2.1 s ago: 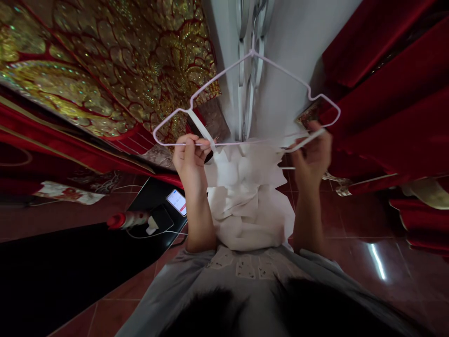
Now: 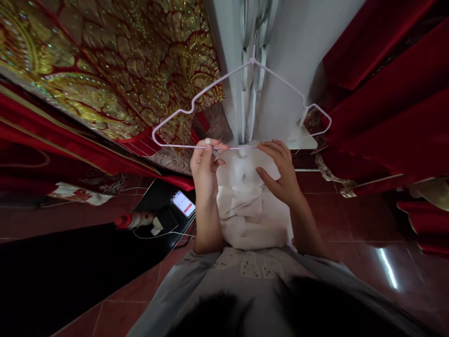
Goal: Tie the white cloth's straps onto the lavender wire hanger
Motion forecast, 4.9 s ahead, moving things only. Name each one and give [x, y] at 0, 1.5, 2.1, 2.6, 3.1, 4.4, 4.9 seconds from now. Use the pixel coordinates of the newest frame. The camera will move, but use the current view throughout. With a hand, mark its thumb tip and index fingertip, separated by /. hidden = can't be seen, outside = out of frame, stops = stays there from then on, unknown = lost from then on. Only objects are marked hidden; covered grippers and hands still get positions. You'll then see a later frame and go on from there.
lavender wire hanger: [247, 109] [255, 106] [256, 108] [256, 109] [254, 108] [256, 108] [261, 107]
left hand: [210, 139]/[215, 144] [214, 140]/[218, 145] [165, 153]/[158, 142] [200, 119]/[200, 122] [206, 137]/[207, 142] [209, 140]/[209, 144] [216, 156]/[222, 156]
right hand: [256, 172]/[255, 151] [283, 146]/[283, 131] [272, 158]/[278, 144] [269, 162]/[276, 144] [296, 150]/[311, 132] [258, 169]/[255, 148] [268, 155]/[264, 144]

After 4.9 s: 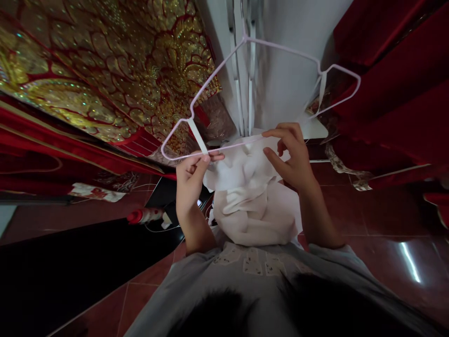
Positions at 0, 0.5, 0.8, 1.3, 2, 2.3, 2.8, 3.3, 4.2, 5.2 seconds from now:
lavender wire hanger: [254, 97] [254, 96] [252, 97] [239, 98] [240, 99] [255, 99] [254, 100] [252, 101] [241, 103] [247, 102]
white cloth with straps: [253, 189] [243, 190] [244, 191] [251, 190] [258, 189] [251, 192] [248, 194] [246, 195] [250, 199] [244, 203]
left hand: [209, 154]/[217, 154] [160, 154]/[162, 153] [170, 144]/[170, 132] [192, 136]/[206, 147] [197, 139]/[208, 146] [190, 148]/[196, 138] [174, 135]/[172, 129] [172, 128]/[171, 125] [182, 144]/[193, 148] [204, 156]/[211, 147]
right hand: [265, 150]/[261, 138] [263, 150]/[260, 138] [258, 156]/[255, 141] [296, 125]/[292, 125] [302, 133]/[322, 106] [264, 152]/[268, 127] [262, 158]/[278, 123] [259, 162]/[272, 129] [296, 116]/[316, 103] [245, 161]/[240, 143]

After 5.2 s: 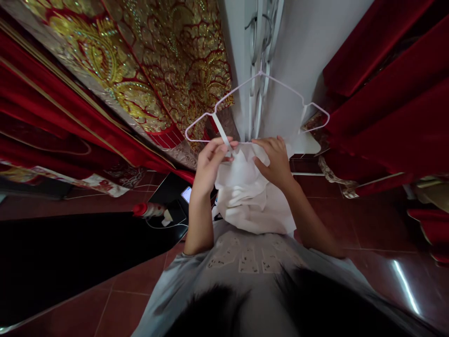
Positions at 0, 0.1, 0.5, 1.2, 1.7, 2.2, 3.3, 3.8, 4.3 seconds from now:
lavender wire hanger: [259, 111] [258, 111] [264, 111] [258, 110] [257, 111] [261, 108] [269, 110] [272, 110] [262, 109]
white cloth with straps: [251, 189] [251, 189] [251, 190] [251, 186] [256, 187] [259, 184] [254, 188] [254, 186] [257, 183]
left hand: [226, 145]/[230, 141] [216, 137]/[221, 134] [189, 121]/[199, 118] [204, 139]/[209, 142] [203, 136]/[205, 142] [205, 136]/[206, 143] [198, 133]/[190, 125] [220, 129]/[216, 124] [215, 108]/[212, 117]
right hand: [253, 157]/[250, 143] [254, 157]/[250, 143] [258, 159]/[253, 143] [256, 160]/[253, 144] [304, 136]/[301, 128] [322, 116]/[353, 81] [278, 150]/[291, 122] [278, 151]/[290, 123] [313, 131]/[331, 111]

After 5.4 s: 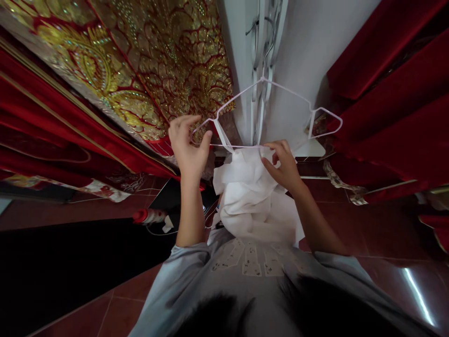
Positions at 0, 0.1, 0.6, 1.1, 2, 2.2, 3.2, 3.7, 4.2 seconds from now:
lavender wire hanger: [264, 116] [264, 114] [269, 116] [259, 114] [254, 116] [256, 115] [264, 115] [263, 114] [259, 115]
white cloth with straps: [254, 194] [252, 193] [254, 191] [257, 193] [261, 188] [262, 190] [259, 194] [257, 194] [261, 189]
left hand: [214, 129]/[204, 124] [218, 141]/[210, 131] [166, 131]/[178, 127] [216, 139]/[219, 150] [208, 135]/[212, 149] [211, 138]/[215, 148] [219, 126]/[212, 129] [191, 125]/[193, 126] [196, 137]/[202, 145]
right hand: [263, 159]/[261, 146] [263, 161]/[263, 149] [272, 157]/[270, 147] [271, 159]/[269, 146] [335, 109]/[345, 89] [306, 132]/[304, 115] [289, 154]/[278, 146] [281, 156]/[276, 145] [327, 139]/[346, 123]

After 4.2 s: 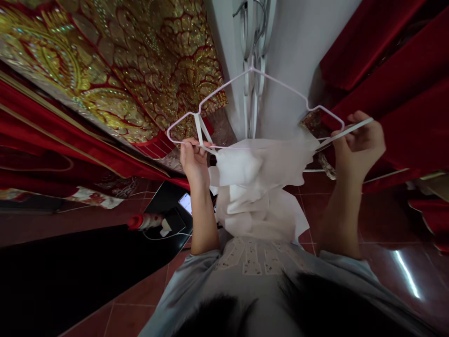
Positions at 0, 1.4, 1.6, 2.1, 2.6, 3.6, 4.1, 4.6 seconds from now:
white cloth with straps: [260, 189] [248, 189] [250, 192] [258, 190] [260, 187] [256, 190] stops
left hand: [188, 139]/[195, 146] [152, 145]/[155, 129] [202, 138]/[211, 139] [205, 138]/[214, 142] [204, 137]/[211, 141] [209, 126]/[209, 124] [198, 133]/[204, 140] [195, 135]/[203, 145]
right hand: [324, 135]/[343, 118] [257, 167]/[256, 147] [254, 169]/[252, 147] [293, 128]/[287, 132] [291, 129]/[292, 106] [279, 156]/[284, 133] [280, 156]/[287, 133] [303, 124]/[316, 113]

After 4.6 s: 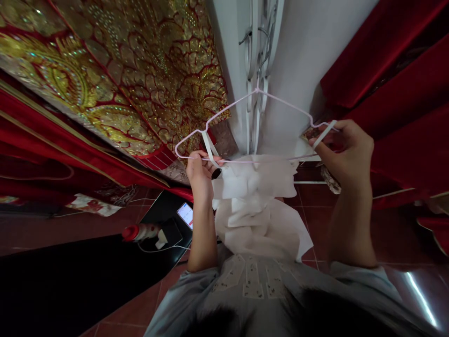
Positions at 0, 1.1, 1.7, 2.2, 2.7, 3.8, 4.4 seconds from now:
left hand: [197, 150]/[205, 158] [160, 151]/[159, 142] [206, 153]/[207, 160] [204, 153]/[207, 160] [210, 155]/[212, 160] [196, 146]/[199, 150] [200, 152]/[205, 158]
right hand: [306, 141]/[319, 131] [265, 175]/[261, 162] [302, 151]/[305, 142] [323, 131]/[327, 112] [273, 168]/[271, 157] [267, 170]/[263, 161] [319, 130]/[328, 115]

